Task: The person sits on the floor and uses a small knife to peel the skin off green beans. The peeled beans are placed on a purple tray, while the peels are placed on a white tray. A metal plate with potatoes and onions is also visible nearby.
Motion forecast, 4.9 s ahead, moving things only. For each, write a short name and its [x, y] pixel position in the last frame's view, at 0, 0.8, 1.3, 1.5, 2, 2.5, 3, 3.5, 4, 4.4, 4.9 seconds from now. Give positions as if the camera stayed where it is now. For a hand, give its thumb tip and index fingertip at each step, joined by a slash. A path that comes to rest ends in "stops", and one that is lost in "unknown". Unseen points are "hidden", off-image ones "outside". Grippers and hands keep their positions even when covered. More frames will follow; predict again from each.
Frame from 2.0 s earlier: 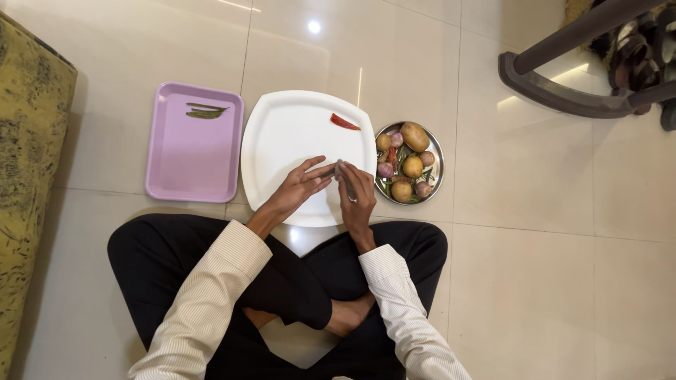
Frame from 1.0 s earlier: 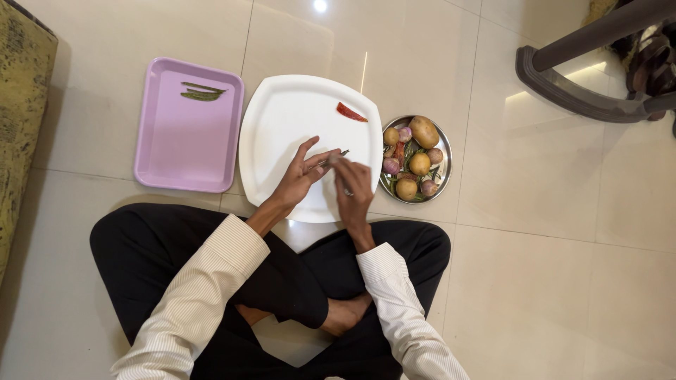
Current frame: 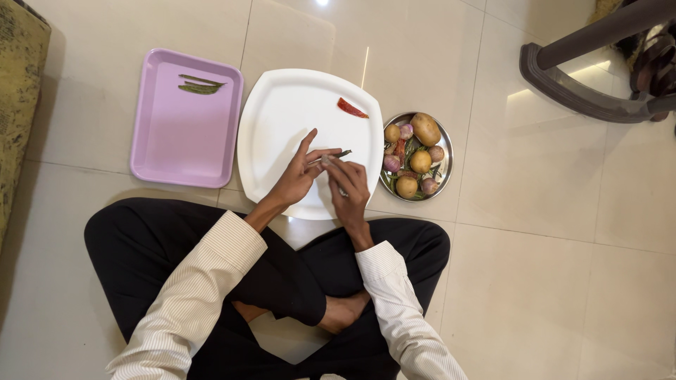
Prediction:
thin green bean: [331, 157] [322, 161] [315, 160] [312, 162] [316, 167] [314, 161] [308, 143] [327, 161] [329, 164] [328, 166] [324, 168]
left hand: [323, 166]/[317, 128] [323, 158]/[332, 152] [323, 159]/[324, 160] [323, 159]/[325, 160] [316, 161]/[321, 162] [322, 159]/[323, 156] [302, 139]/[298, 144] [322, 164]/[326, 156] [324, 167]/[333, 151] [324, 169]/[333, 144] [325, 164]/[322, 132]
right hand: [331, 174]/[327, 162] [334, 171]/[339, 156] [329, 170]/[337, 153] [327, 173]/[331, 154] [324, 172]/[314, 169] [327, 174]/[321, 172] [338, 166]/[329, 164] [342, 165]/[339, 155] [339, 165]/[341, 153] [339, 169]/[345, 152] [334, 172]/[340, 157]

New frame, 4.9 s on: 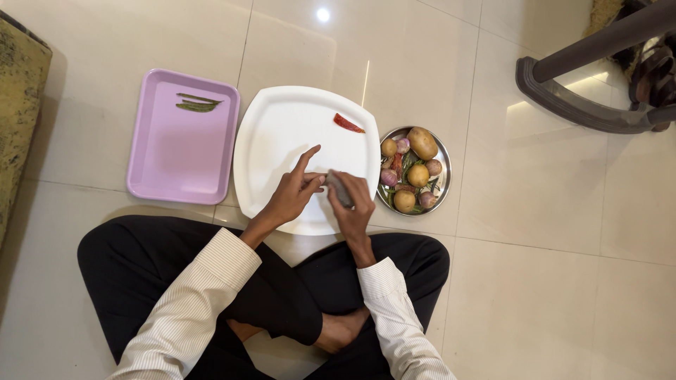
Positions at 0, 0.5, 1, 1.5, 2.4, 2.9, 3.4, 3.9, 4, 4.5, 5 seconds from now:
thin green bean: [322, 182] [324, 179] [328, 176] [329, 171] [329, 172] [325, 173] [327, 175] [328, 170] [324, 170] [332, 166] [333, 162]
small grey cloth: [340, 189] [342, 186] [347, 184] [340, 188] [342, 187] [335, 187] [344, 182] [335, 187] [343, 179] [348, 176] [335, 180]
left hand: [322, 178]/[320, 148] [325, 178]/[328, 151] [325, 180]/[330, 159] [319, 180]/[326, 151] [319, 181]/[324, 146] [315, 181]/[323, 145] [320, 184]/[325, 152] [321, 179]/[329, 156] [321, 177]/[329, 160] [322, 170]/[324, 164] [325, 174]/[326, 174]
right hand: [332, 186]/[337, 171] [334, 185]/[340, 170] [339, 181]/[346, 166] [330, 184]/[335, 169] [333, 182]/[338, 166] [326, 184]/[330, 169] [335, 178]/[339, 164] [327, 183]/[328, 169] [334, 176]/[338, 162] [357, 171]/[349, 156] [338, 176]/[331, 160]

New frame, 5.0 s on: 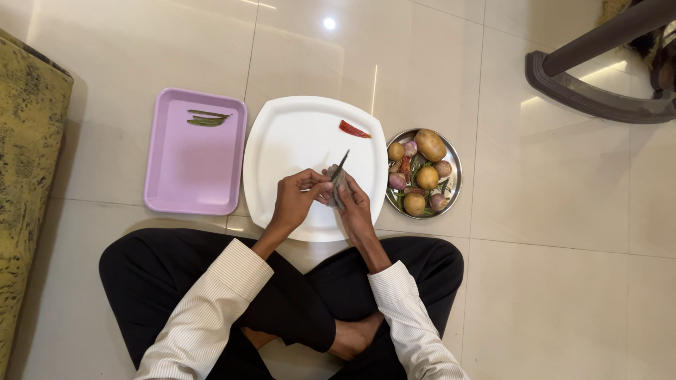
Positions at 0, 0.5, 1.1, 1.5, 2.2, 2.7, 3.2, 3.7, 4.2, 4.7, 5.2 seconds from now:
thin green bean: [337, 171] [335, 178] [338, 187] [335, 175] [340, 178] [336, 183] [336, 182] [340, 179] [333, 178] [333, 183] [327, 183]
small grey cloth: [340, 188] [339, 191] [347, 193] [340, 190] [335, 192] [346, 190] [352, 189] [361, 187] [367, 187] [344, 193] [346, 191]
left hand: [329, 183]/[331, 182] [328, 189]/[331, 192] [329, 192]/[333, 200] [323, 179]/[331, 192] [326, 185]/[331, 194] [325, 180]/[325, 201] [326, 179]/[336, 183] [327, 182]/[333, 177] [322, 177]/[331, 173] [326, 182]/[338, 179] [321, 178]/[328, 171]
right hand: [342, 184]/[335, 169] [335, 189]/[330, 179] [355, 181]/[348, 175] [341, 184]/[332, 168] [334, 184]/[321, 177] [354, 176]/[343, 170] [361, 175]/[349, 168] [362, 175]/[356, 169] [355, 182]/[365, 169] [339, 191]/[344, 177] [338, 189]/[342, 176]

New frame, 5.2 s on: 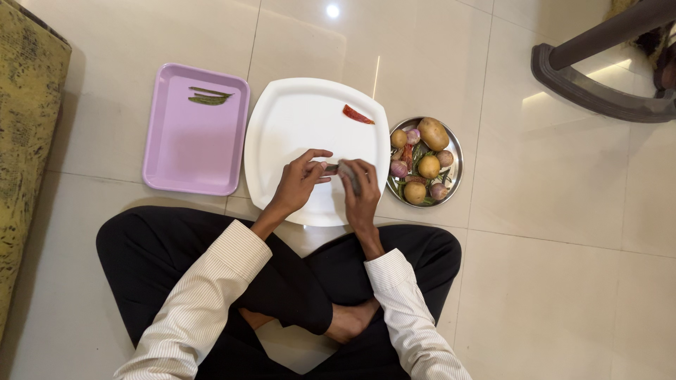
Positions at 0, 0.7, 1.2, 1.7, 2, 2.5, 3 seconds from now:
thin green bean: [331, 168] [335, 165] [333, 166] [332, 169] [330, 171] [331, 168] [275, 161]
left hand: [325, 162]/[332, 155] [330, 167]/[338, 160] [325, 165]/[340, 162] [329, 169]/[342, 159] [329, 169]/[339, 154] [327, 170]/[333, 155] [268, 159]/[282, 156]

